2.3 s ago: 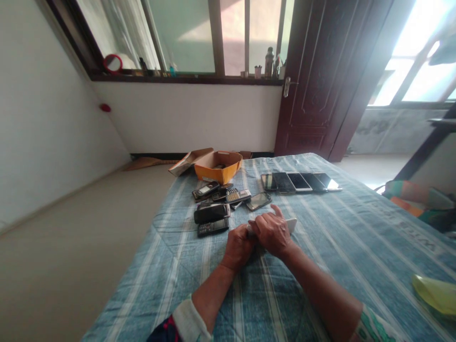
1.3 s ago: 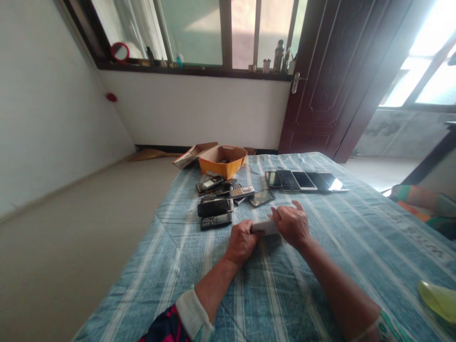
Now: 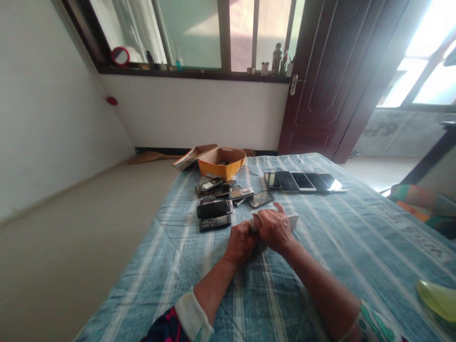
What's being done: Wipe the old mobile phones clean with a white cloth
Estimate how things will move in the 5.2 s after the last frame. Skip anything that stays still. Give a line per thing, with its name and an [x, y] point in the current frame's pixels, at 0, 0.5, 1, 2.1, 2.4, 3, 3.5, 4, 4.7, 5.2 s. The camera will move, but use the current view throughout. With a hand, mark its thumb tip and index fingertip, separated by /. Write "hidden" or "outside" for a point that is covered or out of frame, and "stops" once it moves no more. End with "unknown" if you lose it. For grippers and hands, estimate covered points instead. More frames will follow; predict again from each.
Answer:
white cloth: [285, 225] [286, 225] [286, 224] [277, 220] [274, 219] hidden hidden [280, 217] [281, 220] hidden
right hand: [256, 214]/[260, 223] [255, 214]/[259, 224] [282, 207]/[285, 217] [249, 216]/[253, 224] [271, 210]/[275, 219] [262, 213]/[266, 222] [267, 211]/[269, 219] [279, 207]/[281, 216] [279, 209]/[281, 218] [263, 213]/[266, 222]

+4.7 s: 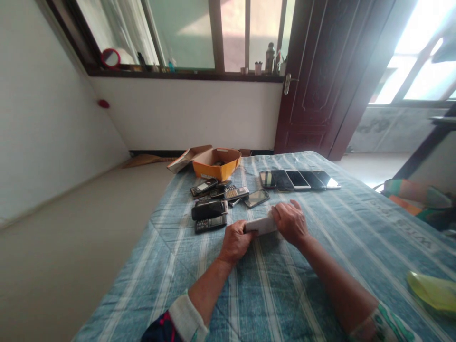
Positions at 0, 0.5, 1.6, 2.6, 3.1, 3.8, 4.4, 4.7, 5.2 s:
white cloth: [275, 219] hidden [285, 222] [255, 218] [262, 216] [275, 213] [273, 218] [260, 219] [264, 220]
right hand: [273, 208]/[275, 217] [257, 213]/[260, 221] [280, 202]/[282, 213] [256, 213]/[260, 221] [262, 207]/[266, 216] [272, 202]/[275, 212] [270, 207]/[272, 216] [260, 206]/[263, 215] [239, 209]/[248, 216]

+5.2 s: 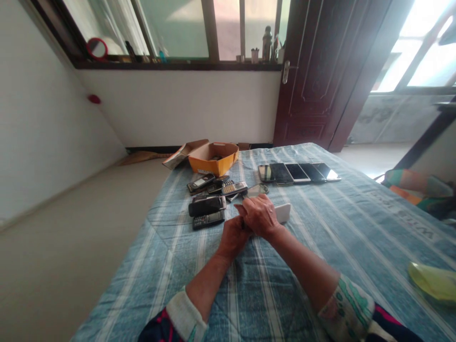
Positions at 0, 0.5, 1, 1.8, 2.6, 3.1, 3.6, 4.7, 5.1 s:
white smartphone: [269, 217] [263, 222] [267, 220] [267, 218] [262, 221] [261, 221] [266, 216] [262, 217] [260, 218]
white cloth: [262, 215] [266, 216] [250, 224] [248, 216] [274, 217] [269, 220] [251, 218] [258, 220] [280, 210]
right hand: [237, 204]/[246, 211] [267, 219]/[268, 215] [252, 221]/[249, 222] [254, 223]/[246, 220] [275, 211]/[265, 209] [270, 214]/[260, 211] [253, 222]/[247, 220] [259, 217]/[250, 214] [279, 203]/[273, 200]

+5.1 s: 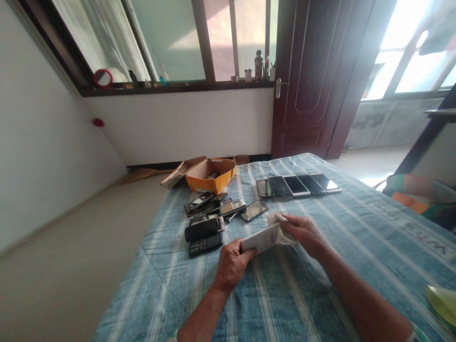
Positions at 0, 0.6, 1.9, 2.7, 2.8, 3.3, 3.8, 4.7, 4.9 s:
white smartphone: [262, 239] [262, 237] [256, 244] stops
white cloth: [282, 230] [284, 221] [261, 228] [261, 228] [253, 230] [261, 228] [244, 237] [249, 237] [259, 228]
left hand: [255, 250]/[253, 252] [258, 250]/[256, 250] [252, 242]/[251, 247] [251, 242]/[250, 249] [249, 242]/[249, 251] [251, 241]/[249, 250] [246, 242]/[248, 252] [246, 244]/[248, 254] [250, 243]/[249, 251]
right hand: [280, 223]/[274, 219] [282, 215]/[277, 213] [257, 222]/[251, 226] [257, 219]/[249, 220] [252, 223]/[243, 224] [258, 219]/[251, 222] [239, 235]/[236, 232] [244, 231]/[241, 233] [253, 221]/[252, 226]

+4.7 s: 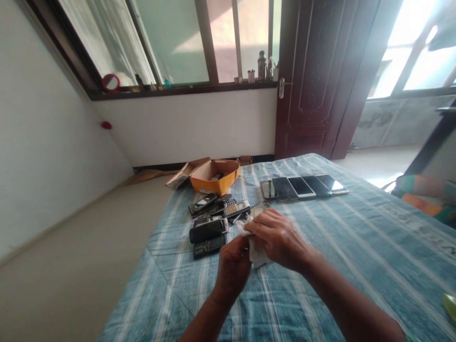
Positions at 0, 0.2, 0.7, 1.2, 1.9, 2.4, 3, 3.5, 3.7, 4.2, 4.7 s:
white cloth: [254, 239] [265, 231] [261, 231] [246, 240] [242, 243] [252, 242] [251, 247] [251, 246] [256, 244] [249, 246] [263, 237]
right hand: [249, 234]/[246, 235] [259, 223]/[258, 228] [260, 217]/[254, 221] [247, 232]/[245, 238] [242, 237]/[242, 242] [253, 220]/[258, 235] [249, 225]/[256, 238] [252, 223]/[257, 235] [253, 220]/[260, 234] [251, 222]/[256, 237] [264, 208]/[271, 227]

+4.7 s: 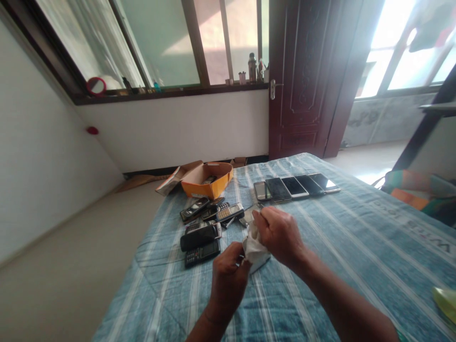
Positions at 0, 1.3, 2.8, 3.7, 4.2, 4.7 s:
white smartphone: [256, 256] [257, 255] [265, 245] [255, 245] [265, 244] [262, 243]
white cloth: [254, 242] [257, 244] [240, 273] [255, 247] [253, 264] [256, 256]
left hand: [248, 254]/[248, 264] [250, 254]/[250, 264] [252, 261]/[245, 270] [256, 259]/[252, 262] [253, 260]/[251, 267] [252, 257]/[253, 265]
right hand: [254, 212]/[263, 232] [253, 215]/[262, 232] [235, 247]/[241, 255] [253, 227]/[258, 235] [244, 239]/[251, 247] [251, 232]/[258, 240]

